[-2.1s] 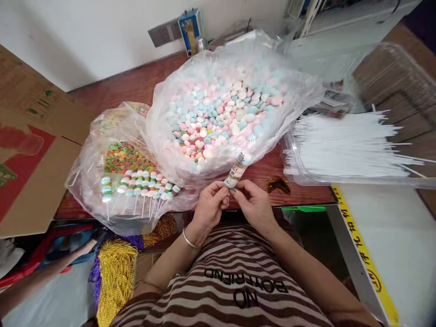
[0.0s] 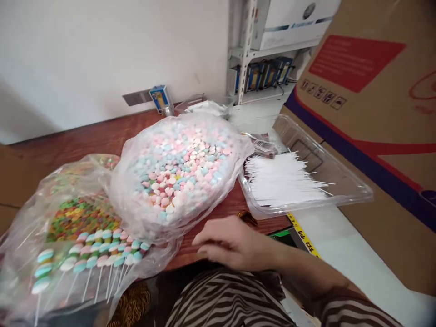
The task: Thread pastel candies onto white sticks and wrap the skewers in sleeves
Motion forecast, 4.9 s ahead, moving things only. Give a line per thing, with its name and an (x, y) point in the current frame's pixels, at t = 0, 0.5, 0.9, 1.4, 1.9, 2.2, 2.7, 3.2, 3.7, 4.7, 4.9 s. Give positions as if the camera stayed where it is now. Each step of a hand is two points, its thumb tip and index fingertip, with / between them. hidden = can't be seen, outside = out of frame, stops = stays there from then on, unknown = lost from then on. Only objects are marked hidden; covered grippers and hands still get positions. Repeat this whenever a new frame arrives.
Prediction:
clear printed candy sleeve: hidden hidden (260, 119) (199, 225) (181, 238) (185, 234) (188, 238) (181, 234) (188, 237) (178, 238) (179, 238)
right hand: (201, 253)/(195, 252) (241, 136)/(241, 133) (258, 119)/(256, 125) (209, 234)/(213, 222) (195, 236)/(202, 240) (196, 228)/(200, 235) (198, 231)/(207, 241) (199, 229)/(208, 237) (194, 231)/(203, 238) (192, 235)/(203, 243) (193, 236)/(204, 246)

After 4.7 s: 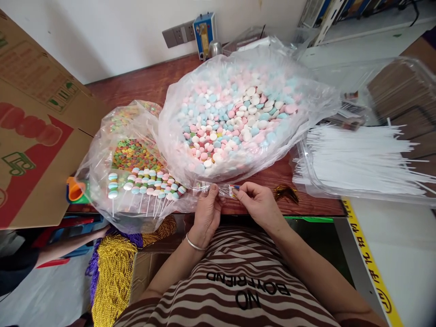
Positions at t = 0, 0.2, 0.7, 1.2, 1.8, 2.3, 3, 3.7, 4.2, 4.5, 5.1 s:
clear printed candy sleeve: (217, 190) (217, 191) (214, 192) (214, 193) (221, 191) (218, 192) (211, 192) (202, 192) (177, 201) (175, 198) (178, 195)
left hand: (218, 184)/(216, 187) (222, 186)/(220, 186) (216, 184)/(216, 188) (218, 186)/(216, 187) (221, 185)/(217, 186) (213, 179)/(214, 178) (208, 182)/(208, 182) (192, 178)/(198, 191) (168, 192)/(175, 196) (166, 191)/(174, 197) (175, 190)/(181, 191)
right hand: (232, 191)/(241, 201) (233, 192)/(241, 203) (236, 192)/(234, 196) (229, 199)/(228, 194) (242, 190)/(233, 190) (233, 194)/(227, 180) (227, 191)/(222, 190) (222, 196)/(212, 189) (181, 202)/(185, 193) (187, 203)/(190, 200) (193, 203)/(188, 199)

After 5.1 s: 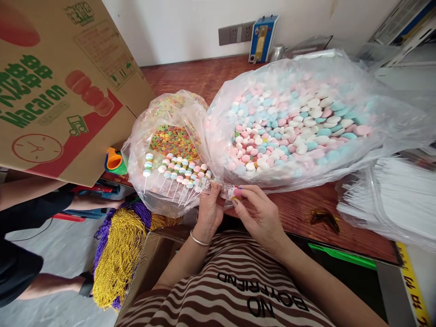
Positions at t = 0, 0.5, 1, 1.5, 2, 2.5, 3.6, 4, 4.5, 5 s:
pastel candy skewer: (165, 164) (165, 164) (165, 164) (165, 164) (165, 164) (161, 161) (257, 203) (261, 204) (263, 206) (263, 198)
clear printed candy sleeve: (219, 189) (219, 190) (222, 190) (189, 195) (132, 224) (136, 212) (209, 188) (214, 186) (229, 185) (239, 178)
left hand: (218, 183)/(219, 186) (220, 179)/(220, 186) (226, 188)/(224, 188) (182, 191)/(183, 196) (128, 218)/(134, 223) (136, 206)/(141, 213) (218, 186)/(213, 189) (224, 186)/(218, 186) (236, 184)/(231, 184) (251, 183)/(246, 180)
right hand: (235, 201)/(230, 195) (236, 204)/(229, 198) (234, 205)/(230, 187) (233, 206)/(226, 200) (171, 185)/(171, 189) (163, 178)/(163, 186) (303, 226)/(286, 214) (304, 225)/(296, 231) (303, 226)/(298, 231) (290, 224)/(285, 225)

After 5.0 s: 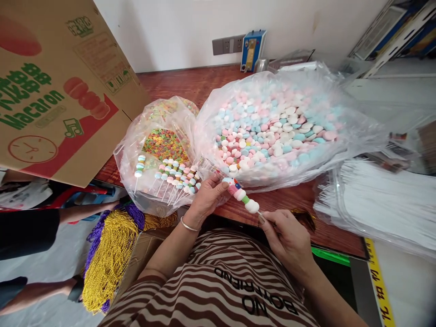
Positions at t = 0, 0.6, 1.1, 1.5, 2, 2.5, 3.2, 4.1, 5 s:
pastel candy skewer: (242, 196) (241, 196) (241, 194) (243, 192) (251, 189) (245, 190) (246, 192) (248, 189) (247, 186)
clear printed candy sleeve: (219, 178) (222, 172) (228, 173) (233, 170) (242, 163) (229, 170) (233, 172) (240, 168) (240, 173)
left hand: (229, 182)/(228, 180) (216, 165)/(223, 151) (229, 158)/(230, 161) (233, 159)/(240, 163) (244, 174)/(255, 173) (232, 154)/(232, 152) (231, 154)/(243, 158) (238, 158)/(250, 164) (226, 145)/(242, 151)
right hand: (263, 220)/(260, 221) (261, 213)/(256, 225) (255, 218)/(252, 217) (255, 210)/(249, 218) (261, 206)/(257, 214) (261, 210)/(258, 207) (255, 212)/(252, 215) (259, 211)/(249, 222) (261, 210)/(256, 210)

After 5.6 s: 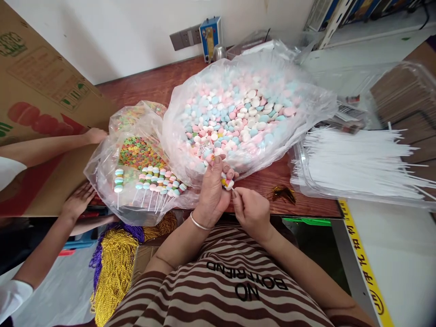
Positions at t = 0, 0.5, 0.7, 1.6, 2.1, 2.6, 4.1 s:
pastel candy skewer: (221, 176) (219, 171) (222, 166) (228, 166) (234, 167) (236, 186) (256, 193)
clear printed candy sleeve: (215, 168) (217, 168) (221, 165) (227, 164) (233, 165) (236, 183) (259, 191)
left hand: (222, 154)/(226, 157) (233, 162)/(235, 160) (244, 172)/(253, 174) (245, 181)/(248, 179) (247, 184)/(246, 181) (242, 199)/(243, 194) (243, 199)/(244, 204)
right hand: (234, 192)/(231, 194) (237, 192)/(232, 197) (239, 188)/(233, 193) (245, 197)/(240, 186) (249, 183)/(245, 194) (240, 197)/(235, 209) (251, 196)/(241, 191)

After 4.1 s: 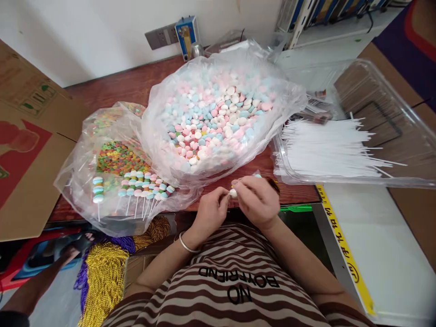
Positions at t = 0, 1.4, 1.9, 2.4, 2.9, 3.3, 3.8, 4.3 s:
pastel candy skewer: (242, 187) (235, 172) (229, 170) (234, 172) (234, 172) (233, 211) (217, 205) (215, 205)
clear printed candy sleeve: (244, 185) (237, 169) (230, 166) (236, 169) (235, 169) (232, 215) (217, 202) (215, 202)
gold twist tie: hidden (231, 188) (226, 187) (228, 188) (227, 187) (241, 181) (217, 227) (215, 228)
left hand: (230, 196)/(232, 200) (234, 188)/(229, 192) (229, 185)/(224, 188) (229, 187)/(228, 190) (227, 187)/(229, 187) (207, 195)/(211, 222) (221, 194)/(218, 170) (223, 188)/(194, 160)
right hand: (237, 191)/(227, 187) (233, 190)/(233, 190) (225, 194)/(226, 188) (230, 187)/(231, 192) (230, 185)/(230, 190) (248, 193)/(240, 195) (227, 228)/(222, 234) (224, 218)/(226, 227)

